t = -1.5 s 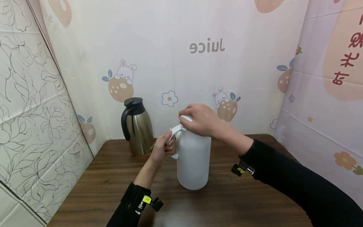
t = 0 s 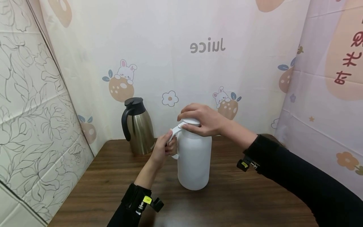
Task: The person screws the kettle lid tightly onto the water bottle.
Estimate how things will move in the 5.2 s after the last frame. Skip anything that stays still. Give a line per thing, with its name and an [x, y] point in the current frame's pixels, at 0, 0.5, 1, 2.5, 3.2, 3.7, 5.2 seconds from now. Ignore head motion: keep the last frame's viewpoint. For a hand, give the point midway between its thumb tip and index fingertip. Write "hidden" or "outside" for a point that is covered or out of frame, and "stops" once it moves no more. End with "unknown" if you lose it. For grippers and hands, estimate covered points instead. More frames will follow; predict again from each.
right hand: [186, 124] [182, 120] [183, 118] [186, 118] [183, 119] [185, 124] [182, 117]

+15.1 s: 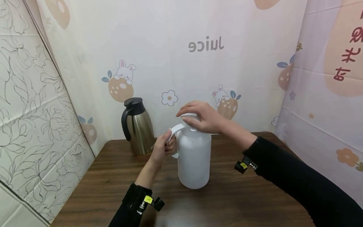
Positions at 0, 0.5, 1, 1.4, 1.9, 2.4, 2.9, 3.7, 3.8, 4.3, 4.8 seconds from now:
right hand: [185, 118] [187, 116] [188, 115] [185, 116] [185, 124] [185, 124] [183, 122] [183, 121] [183, 120] [186, 121] [194, 126]

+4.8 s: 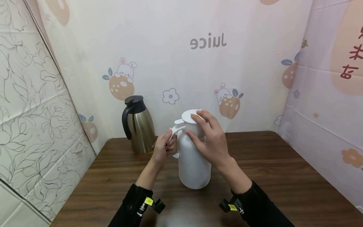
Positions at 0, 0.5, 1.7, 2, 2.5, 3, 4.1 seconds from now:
white thermos jug: [194, 156] [194, 156] [192, 148] [189, 144] [181, 136] [175, 131] [171, 127]
white thermos lid: [192, 117] [192, 117] [191, 112] [187, 109] [178, 103] [171, 100] [167, 97]
left hand: [176, 138] [176, 139] [190, 141] [186, 137] [180, 128] [176, 121] [173, 117]
right hand: [195, 125] [196, 125] [209, 117] [218, 121] [232, 129] [235, 132] [236, 134]

